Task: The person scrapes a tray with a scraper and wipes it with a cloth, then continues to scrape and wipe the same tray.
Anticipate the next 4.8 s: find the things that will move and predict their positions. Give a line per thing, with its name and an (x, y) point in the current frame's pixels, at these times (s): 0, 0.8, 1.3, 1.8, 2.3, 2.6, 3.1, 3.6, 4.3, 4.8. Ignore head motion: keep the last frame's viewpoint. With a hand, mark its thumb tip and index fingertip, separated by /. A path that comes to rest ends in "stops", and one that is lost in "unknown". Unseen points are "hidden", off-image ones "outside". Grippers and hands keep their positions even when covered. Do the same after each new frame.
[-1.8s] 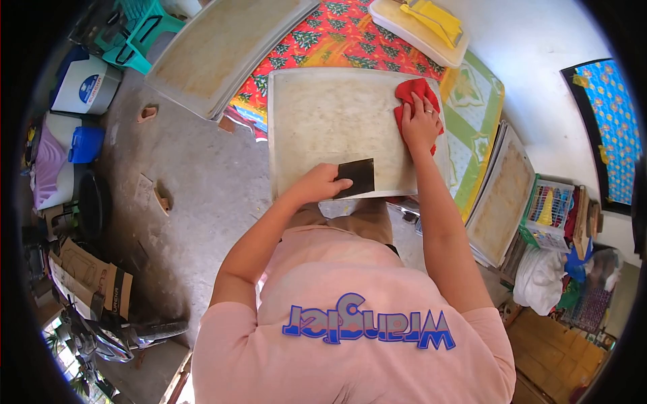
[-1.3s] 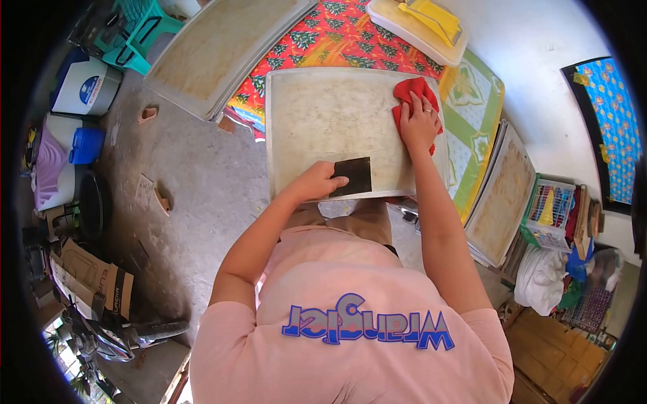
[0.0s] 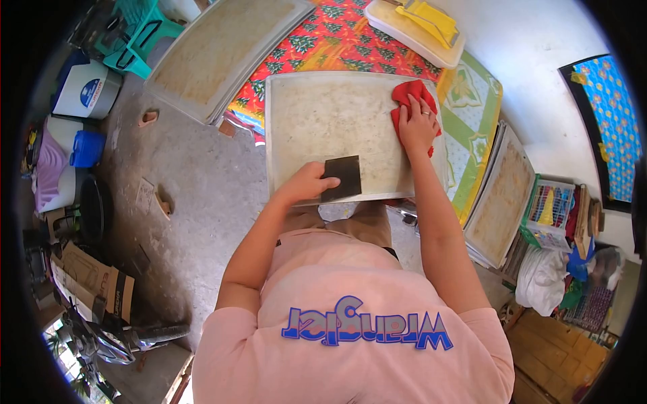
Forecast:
black rectangular scraper: (342, 178) (337, 179) (338, 183) (339, 180) (339, 182) (337, 180) (339, 178) (368, 180) (381, 179) (388, 177)
red cloth: (413, 110) (413, 111) (414, 111) (413, 110) (413, 110) (414, 111) (413, 110) (433, 120) stops
left hand: (339, 182)/(340, 179) (333, 186)/(334, 185) (333, 186)/(334, 186) (332, 187)/(333, 184) (332, 189)/(334, 184) (335, 185)/(334, 186) (335, 182)/(334, 185) (362, 186)/(351, 186) (377, 183)/(367, 188) (386, 182)/(373, 185)
right hand: (403, 108)/(411, 97) (404, 109)/(412, 96) (403, 108)/(412, 96) (404, 108)/(412, 96) (404, 108)/(412, 96) (404, 108)/(412, 96) (405, 110)/(412, 97) (426, 118)/(433, 107) stops

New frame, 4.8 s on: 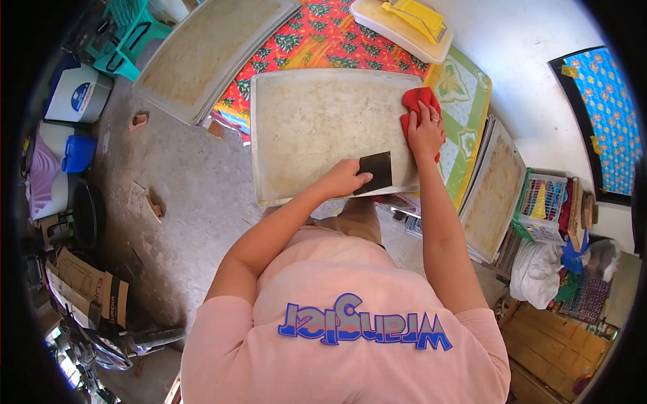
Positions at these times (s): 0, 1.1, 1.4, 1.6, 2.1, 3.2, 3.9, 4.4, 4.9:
black rectangular scraper: (374, 173) (377, 171) (377, 170) (378, 170) (378, 170) (353, 131) (327, 150) (324, 153) (327, 156)
left hand: (372, 178)/(359, 181) (376, 173)/(364, 179) (375, 173)/(364, 178) (374, 176)/(368, 177) (373, 176)/(366, 178) (350, 140)/(343, 143) (323, 160)/(313, 163) (320, 161)/(312, 165) (321, 162)/(308, 167)

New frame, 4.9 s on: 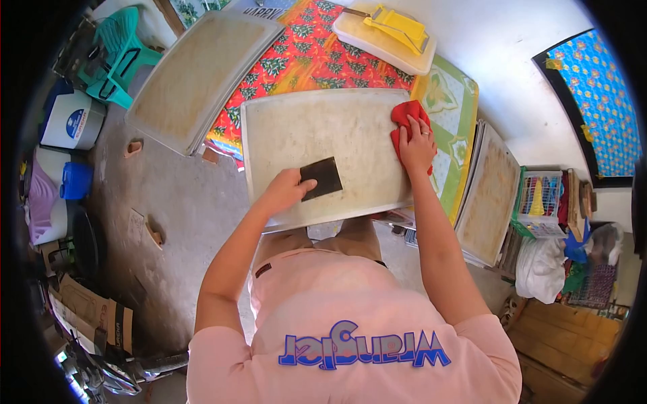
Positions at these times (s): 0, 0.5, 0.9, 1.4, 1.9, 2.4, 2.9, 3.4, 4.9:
black rectangular scraper: (320, 179) (322, 181) (321, 180) (320, 180) (322, 181) (322, 182) (320, 183) (320, 180) (373, 137)
red cloth: (410, 130) (410, 131) (410, 131) (410, 131) (410, 130) (410, 131) (410, 131) (410, 131) (435, 138)
left hand: (315, 186)/(303, 191) (315, 186)/(307, 190) (315, 185)/(307, 190) (316, 186)/(308, 193) (317, 186)/(309, 193) (317, 186)/(308, 193) (317, 188)/(306, 196) (316, 185)/(308, 192) (370, 142)/(358, 147)

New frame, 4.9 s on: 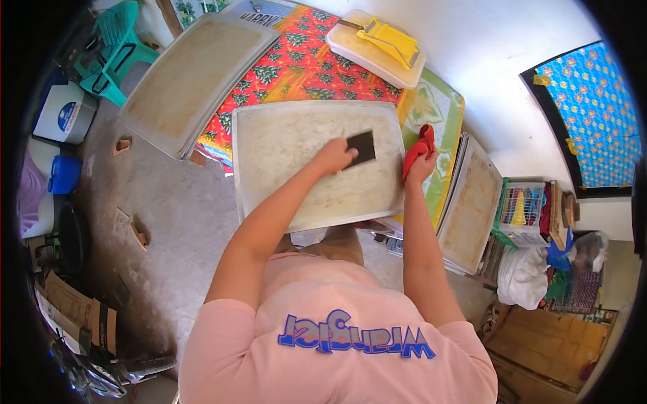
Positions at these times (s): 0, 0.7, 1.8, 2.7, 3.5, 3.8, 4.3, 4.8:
black rectangular scraper: (359, 148) (372, 155) (235, 171) (227, 177) (223, 167) (237, 155) (240, 147) (241, 147)
red cloth: (419, 150) (418, 150) (407, 145) (301, 111) (261, 194) (279, 217) (410, 184) (328, 153)
left hand: (356, 153)/(344, 158) (367, 162)/(357, 162) (240, 178)/(237, 176) (222, 184)/(233, 175) (220, 172)/(232, 164) (235, 159)/(236, 155) (240, 151)/(238, 145) (240, 152)/(239, 152)
right hand: (426, 149)/(432, 143) (425, 148)/(431, 143) (412, 141)/(417, 133) (281, 110)/(285, 96) (252, 217)/(242, 204) (282, 245)/(269, 239) (407, 175)/(406, 172) (322, 151)/(320, 137)

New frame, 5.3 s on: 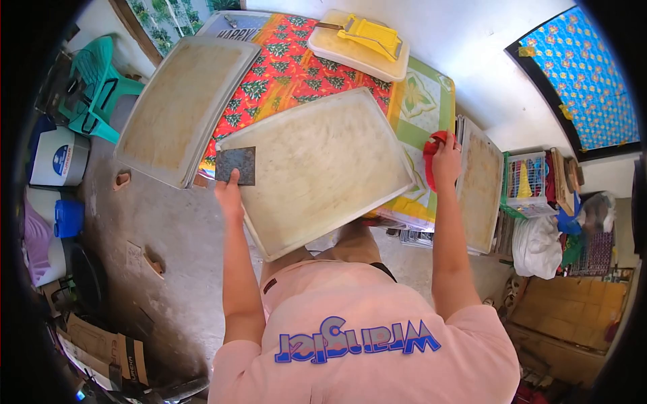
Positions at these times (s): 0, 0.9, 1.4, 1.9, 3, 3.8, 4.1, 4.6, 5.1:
black rectangular scraper: (236, 166) (309, 122) (328, 119) (332, 121) (331, 116) (329, 117) (342, 120) (328, 117) (325, 114)
red cloth: (436, 158) (402, 131) stops
left hand: (236, 169)/(234, 168) (311, 124)/(311, 136) (331, 122)/(322, 136) (330, 122)/(325, 132) (332, 119)/(323, 131) (330, 121)/(326, 132) (339, 121)/(333, 132) (325, 122)/(320, 132) (325, 119)/(318, 127)
right hand: (439, 144)/(445, 132) (388, 127)/(397, 117) stops

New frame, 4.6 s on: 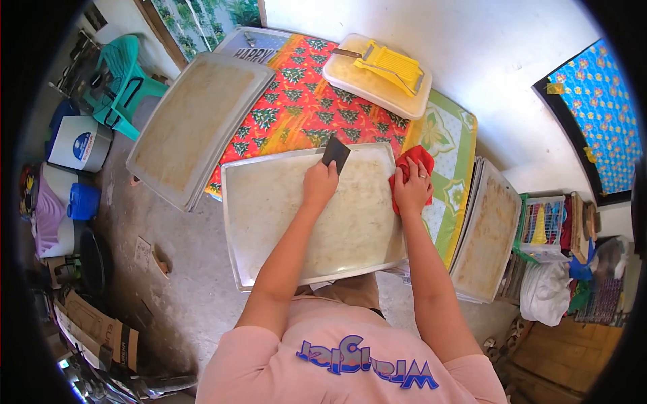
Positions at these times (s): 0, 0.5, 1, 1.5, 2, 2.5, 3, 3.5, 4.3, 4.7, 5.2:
black rectangular scraper: (336, 156) (332, 153) (344, 150) (338, 151) (342, 150) (346, 149) (339, 150) (351, 148) (321, 152) (332, 149) (330, 148)
left hand: (331, 162)/(326, 171) (331, 159)/(324, 165) (341, 159)/(333, 165) (338, 158)/(331, 164) (337, 158)/(330, 163) (343, 157)/(334, 164) (339, 156)/(331, 161) (346, 155)/(338, 161) (320, 158)/(312, 165) (328, 156)/(319, 164) (326, 155)/(315, 162)

